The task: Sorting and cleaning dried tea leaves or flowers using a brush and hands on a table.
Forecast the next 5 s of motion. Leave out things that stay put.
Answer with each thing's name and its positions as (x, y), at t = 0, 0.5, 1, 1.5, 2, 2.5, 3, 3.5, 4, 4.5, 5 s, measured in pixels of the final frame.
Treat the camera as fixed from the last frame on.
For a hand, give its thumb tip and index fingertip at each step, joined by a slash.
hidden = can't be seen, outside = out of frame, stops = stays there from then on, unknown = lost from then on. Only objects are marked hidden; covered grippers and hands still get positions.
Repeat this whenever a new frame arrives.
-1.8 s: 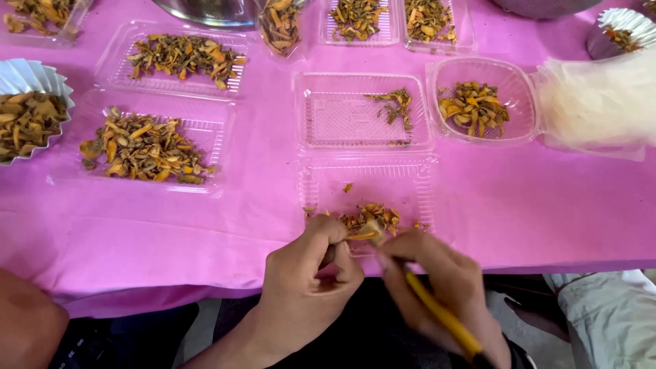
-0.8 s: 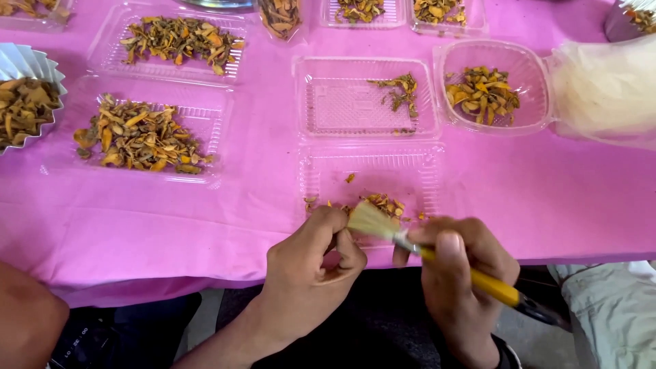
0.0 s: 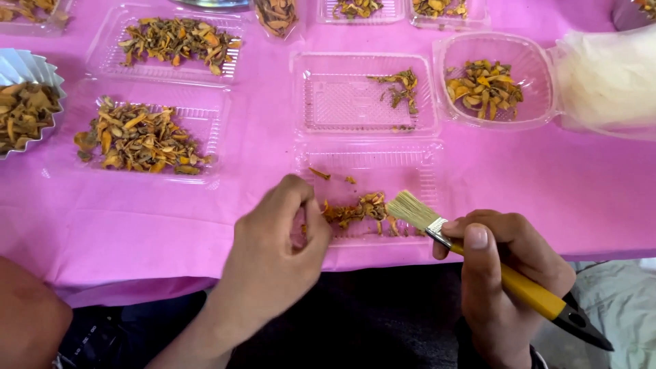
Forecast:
yellow-handled paintbrush: (490, 264) (476, 278) (482, 246) (434, 232) (457, 276) (427, 292) (471, 266) (488, 266) (457, 260) (447, 288) (452, 283)
thin orange dried strip: (320, 173) (326, 177) (360, 185) (377, 225) (356, 218) (348, 218) (356, 219) (354, 218) (353, 221) (348, 219) (353, 224)
left hand: (316, 211)/(311, 222) (296, 201)/(317, 185) (356, 211)/(347, 211) (366, 238)/(355, 247) (342, 247)/(329, 252) (342, 243)/(333, 248) (349, 236)/(335, 247) (346, 239)/(335, 248) (346, 240)/(340, 249) (342, 231)/(333, 249) (343, 237)/(332, 254)
right hand: (475, 226)/(451, 233) (453, 241)/(434, 251) (455, 224)/(437, 214) (391, 216)/(387, 217) (424, 254)/(433, 231) (395, 293)/(418, 256) (470, 255)/(440, 247) (475, 249)/(449, 238) (452, 251)/(425, 244) (438, 281)/(436, 250) (429, 280)/(416, 264)

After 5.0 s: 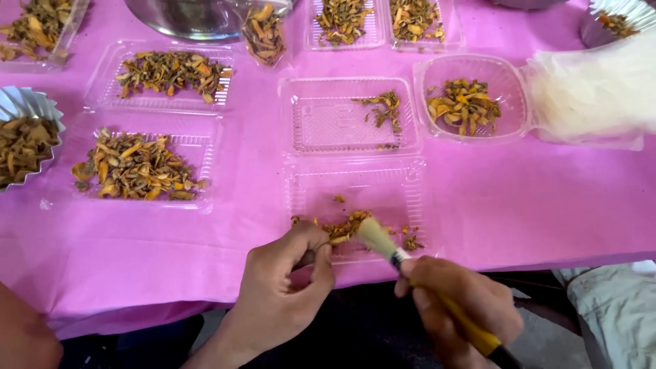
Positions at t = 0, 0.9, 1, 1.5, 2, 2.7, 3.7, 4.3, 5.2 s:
yellow-handled paintbrush: (436, 293) (518, 180) (577, 126) (480, 213) (469, 215) (466, 211) (436, 200) (440, 205) (425, 211)
left hand: (331, 252)/(321, 270) (307, 242)/(308, 227) (281, 224)/(280, 207) (283, 225)/(277, 200) (283, 233)/(290, 210) (301, 216)/(305, 197) (305, 218)/(311, 211) (317, 230)/(323, 219) (332, 241)/(337, 241)
right hand: (413, 291)/(401, 276) (481, 177)/(477, 173) (529, 121)/(532, 116) (474, 204)/(458, 196) (450, 222)/(439, 202) (453, 213)/(436, 196) (397, 226)/(397, 220) (408, 233)/(397, 224) (379, 217)/(381, 217)

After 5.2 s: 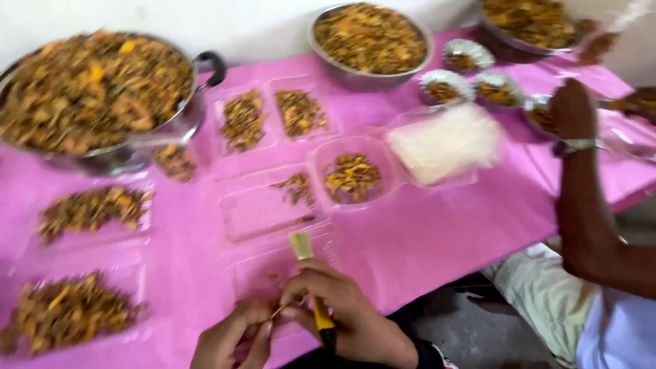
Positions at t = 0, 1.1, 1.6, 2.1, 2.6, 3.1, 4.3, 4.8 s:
yellow-handled paintbrush: (316, 293) (303, 346) (292, 307) (336, 319) (333, 302) (316, 295) (304, 273) (317, 280)
small orange dried flake: (276, 312) (243, 307) (250, 306) (250, 311) (253, 313) (260, 317) hidden hidden
left hand: (267, 325)/(271, 323) (246, 314)/(236, 330) (244, 316)/(237, 333) (246, 321)/(238, 338) (250, 325)/(243, 339) (252, 332)/(246, 346) (228, 312)/(230, 286) (255, 316)/(263, 303)
right hand: (282, 309)/(284, 308) (314, 350)/(295, 333) (276, 318)/(266, 301) (321, 320)/(314, 298) (322, 289)/(311, 295) (299, 295)/(288, 289) (285, 304)/(276, 292) (294, 306)/(281, 293)

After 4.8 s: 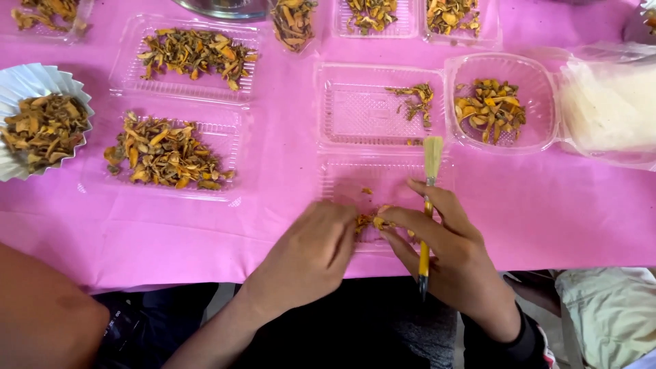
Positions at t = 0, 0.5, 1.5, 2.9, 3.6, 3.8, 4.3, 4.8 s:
yellow-handled paintbrush: (427, 217) (416, 229) (420, 290) (429, 253) (429, 253) (419, 253) (444, 280) (449, 251)
yellow-brown dried piece: (380, 221) (361, 234) (345, 226) (364, 232) (382, 242) (375, 238) (352, 225) (355, 228)
left hand: (350, 228)/(361, 219) (355, 238)/(357, 245) (343, 231)/(343, 244) (341, 237)/(347, 227) (368, 256)/(379, 245) (366, 246)/(371, 250) (344, 236)/(345, 242) (346, 245)/(354, 242)
right hand: (388, 233)/(384, 215) (378, 241)/(376, 225) (414, 285)/(402, 268) (394, 247)/(399, 237) (399, 243)/(388, 252) (392, 247)/(384, 245) (427, 252)/(414, 249) (452, 222)/(414, 232)

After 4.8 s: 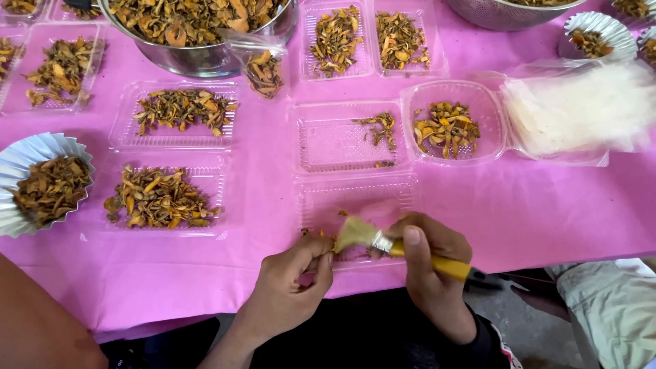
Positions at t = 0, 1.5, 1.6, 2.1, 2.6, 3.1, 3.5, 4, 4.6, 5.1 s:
yellow-handled paintbrush: (415, 256) (377, 258) (420, 236) (450, 191) (408, 235) (413, 228) (398, 232) (391, 234) (376, 248) (402, 282)
yellow-brown dried piece: (336, 246) (341, 251) (382, 224) hidden hidden hidden hidden hidden hidden hidden
left hand: (329, 263)/(335, 259) (333, 266)/(338, 257) (321, 258)/(328, 249) (299, 235)/(299, 214) (305, 237)/(314, 230) (322, 243)/(326, 233) (322, 244)/(328, 243) (323, 245)/(327, 249) (338, 254)/(342, 252) (323, 248)/(327, 248)
right hand: (413, 229)/(385, 243) (346, 258)/(348, 245) (384, 226)/(383, 222) (442, 193)/(412, 173) (380, 245)/(384, 246) (386, 238)/(384, 232) (373, 238)/(373, 237) (363, 243)/(364, 240) (349, 250)/(348, 244) (382, 266)/(377, 249)

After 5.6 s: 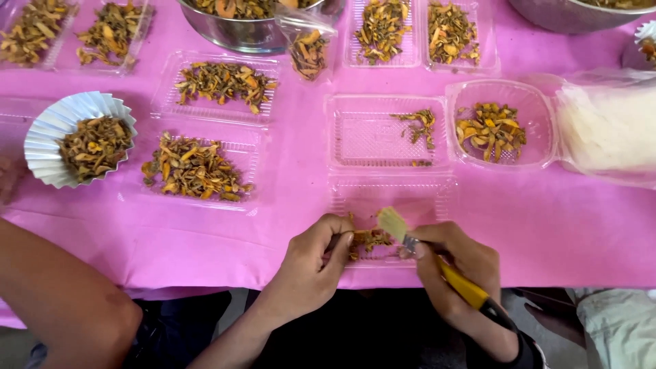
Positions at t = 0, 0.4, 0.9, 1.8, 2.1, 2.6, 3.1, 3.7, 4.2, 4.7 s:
yellow-handled paintbrush: (445, 270) (416, 228) (400, 185) (433, 255) (451, 265) (442, 253) (572, 164) (418, 232) (407, 234) (413, 242)
slender brown dried piece: (360, 233) hidden hidden (347, 228) (365, 233) (372, 233) hidden hidden hidden hidden
left hand: (349, 238)/(352, 243) (359, 243)/(363, 249) (340, 256)/(339, 257) (344, 239)/(343, 239) (360, 241)/(360, 242) (362, 243)/(365, 242) (319, 218)/(326, 212) (321, 223)/(332, 218) (337, 230)/(348, 229) (372, 247)/(373, 245)
right hand: (416, 246)/(407, 238) (381, 225)/(374, 223) outside (410, 240)/(403, 233) (424, 250)/(413, 242) (411, 242)/(399, 229) (527, 146)/(527, 156) (392, 236)/(377, 222) (392, 231)/(385, 231) (387, 244)/(378, 228)

